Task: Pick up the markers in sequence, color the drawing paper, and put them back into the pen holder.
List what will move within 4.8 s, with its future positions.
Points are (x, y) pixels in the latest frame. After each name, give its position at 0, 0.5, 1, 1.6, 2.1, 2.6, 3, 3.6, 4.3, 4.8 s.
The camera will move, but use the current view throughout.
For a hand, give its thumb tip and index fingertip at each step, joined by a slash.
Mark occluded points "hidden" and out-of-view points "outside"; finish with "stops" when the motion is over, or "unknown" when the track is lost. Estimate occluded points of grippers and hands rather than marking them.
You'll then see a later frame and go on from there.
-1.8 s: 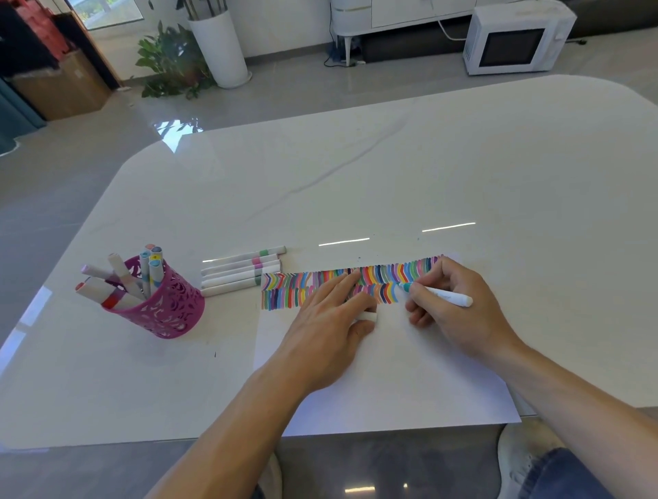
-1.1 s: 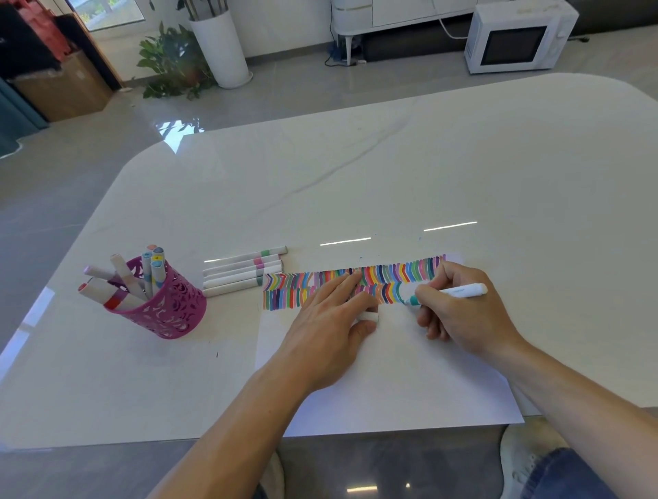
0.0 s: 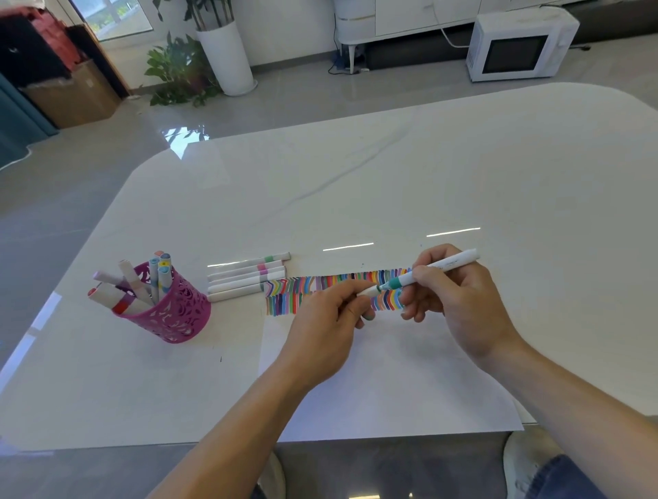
white marker with teal band: (424, 272) (410, 278) (406, 285) (323, 286) (163, 254) (145, 268) hidden hidden (166, 277) (166, 277)
left hand: (363, 296)/(379, 291) (364, 295)/(371, 315) (359, 298)/(368, 316) (302, 275)/(304, 266) (162, 251)/(159, 225) (157, 260)/(136, 246) (164, 267)/(154, 266) (200, 273)/(200, 252) (250, 293)/(262, 278) (263, 292)/(263, 286)
right hand: (415, 269)/(417, 274) (403, 275)/(402, 285) (398, 282)/(396, 288) (369, 315)/(368, 318) (354, 327)/(349, 330) (350, 330)/(345, 335) (350, 330)/(342, 335) (350, 330)/(344, 335) (358, 328)/(351, 335) (361, 327)/(354, 333)

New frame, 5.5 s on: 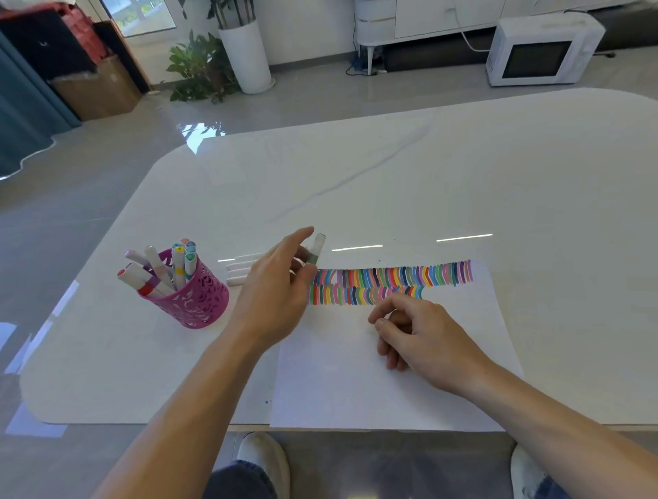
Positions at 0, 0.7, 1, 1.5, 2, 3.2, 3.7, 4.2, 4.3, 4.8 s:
white marker with grey-green band: (311, 257) (398, 312) (435, 320) (437, 320) (437, 317) (447, 303) (474, 293) (468, 299) stops
left hand: (312, 262)/(315, 226) (395, 270)/(382, 261) (411, 300)/(403, 304) (412, 309)/(419, 313) (407, 305)/(419, 304) (403, 321)/(416, 308) (408, 328)/(420, 314) stops
right hand: (378, 319)/(372, 324) (385, 309)/(392, 304) (422, 322)/(427, 325) (421, 318)/(441, 333) (423, 315)/(461, 335) (446, 297)/(438, 284) (452, 280)/(443, 285) (447, 292)/(456, 294) (448, 291)/(455, 293) (446, 295)/(455, 300)

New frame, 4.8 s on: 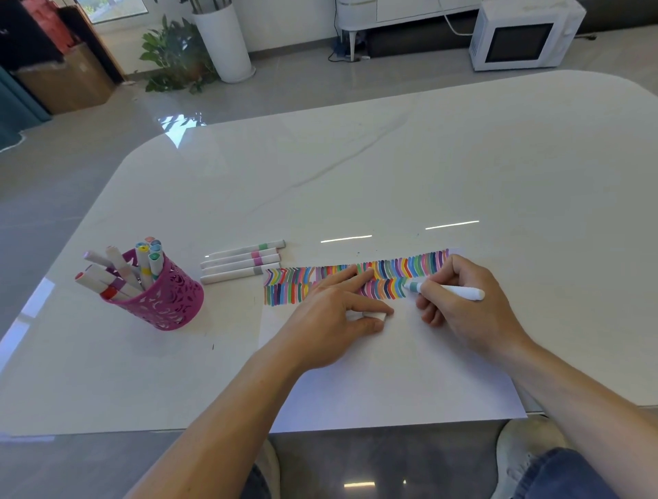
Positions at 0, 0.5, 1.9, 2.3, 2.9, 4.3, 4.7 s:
white marker with grey-green band: (446, 290) (453, 290) (419, 262) (415, 268) (418, 270) (209, 242) (117, 254)
left hand: (384, 320)/(398, 305) (383, 321)/(397, 305) (362, 279)/(375, 273) (365, 286)/(379, 291) (369, 287)/(385, 282) (169, 220)/(175, 221) (76, 217)/(77, 200)
right hand: (423, 286)/(433, 291) (431, 286)/(445, 295) (423, 250)/(410, 264) (418, 258)/(406, 273) (418, 260)/(406, 274) (355, 303)/(348, 304) (358, 308)/(346, 307)

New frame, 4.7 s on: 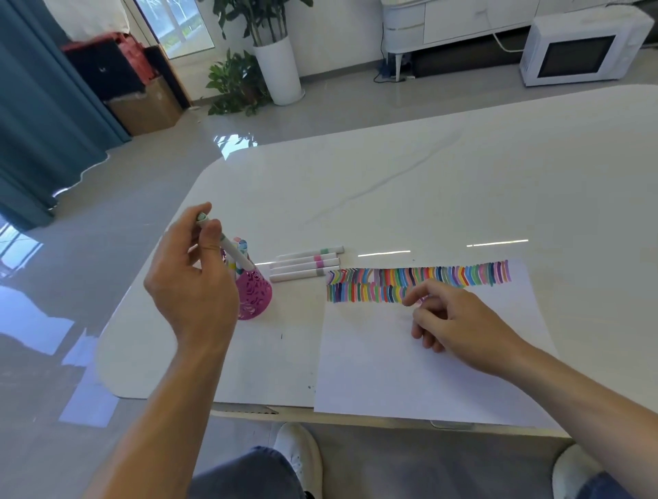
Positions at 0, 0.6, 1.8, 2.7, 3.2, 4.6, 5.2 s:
white marker with grey-green band: (228, 247) (219, 261) hidden hidden hidden hidden hidden
white marker with grey band: (304, 274) (304, 274) (310, 274) (322, 261) (365, 260) (467, 307) (490, 285)
left hand: (206, 216)/(204, 204) (233, 246)/(226, 239) (302, 284)/(319, 262) (319, 262)/(324, 258) (364, 266)/(374, 233) (439, 292)/(453, 301) (434, 289)/(441, 284)
right hand: (416, 309)/(405, 306) (416, 313)/(403, 311) (417, 314)/(405, 314) (418, 314)/(407, 318) (414, 317)/(406, 315) (448, 301)/(488, 325) (474, 276)/(489, 299)

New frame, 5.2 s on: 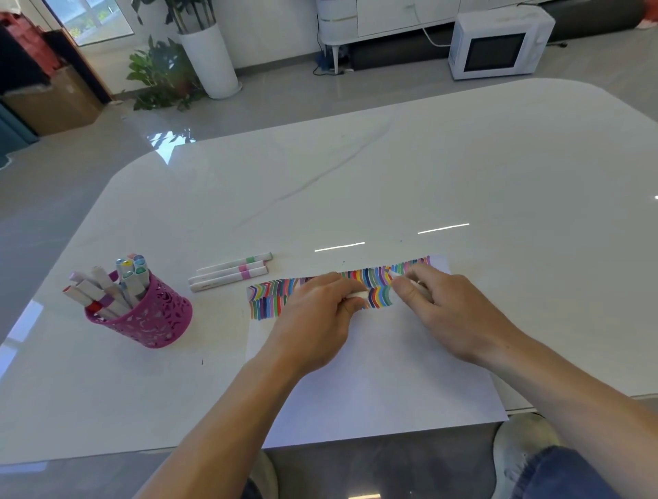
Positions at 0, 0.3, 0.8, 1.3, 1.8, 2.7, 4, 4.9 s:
white marker with grey band: (413, 284) (425, 265) (417, 288) (433, 298) (429, 297) (438, 294) (410, 269) (406, 271)
left hand: (359, 293)/(367, 287) (371, 298)/(377, 288) (373, 313)/(380, 306) (373, 318)/(381, 310) (373, 318)/(381, 309) (371, 314)/(379, 306) (357, 282)/(370, 284) (353, 283)/(367, 293)
right hand: (396, 277)/(412, 298) (428, 265)/(410, 260) (401, 288)/(408, 276) (404, 289)/(415, 290) (403, 289)/(417, 295) (409, 290)/(422, 290) (401, 266)/(402, 271) (398, 266)/(394, 275)

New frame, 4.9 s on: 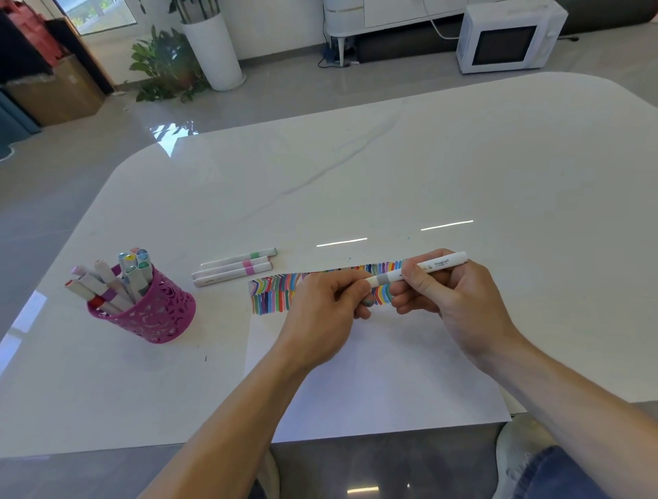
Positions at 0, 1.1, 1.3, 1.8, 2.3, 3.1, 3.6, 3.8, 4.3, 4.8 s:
white marker with grey band: (415, 270) (297, 267) (223, 260) (107, 258) (120, 279) hidden hidden hidden hidden hidden
white marker with magenta band: (232, 275) (232, 275) (232, 275) (232, 275) (232, 275) (233, 274) (239, 285) (239, 286) (282, 252) (339, 305)
left hand: (360, 281)/(374, 291) (274, 240)/(281, 241) (215, 231)/(215, 219) (99, 245)/(115, 230) (136, 266)/(128, 254) (247, 288)/(248, 262) (248, 290)/(249, 285) (249, 283)/(249, 281) (282, 253)/(288, 240) (333, 285)/(333, 251)
right hand: (408, 264)/(403, 273) (367, 289)/(367, 300) (359, 297)/(355, 314) (351, 302)/(343, 321) (351, 304)/(343, 322) (358, 302)/(351, 321) (364, 304)/(357, 323) (363, 305)/(356, 324) (359, 304)/(353, 323) (344, 306)/(341, 309)

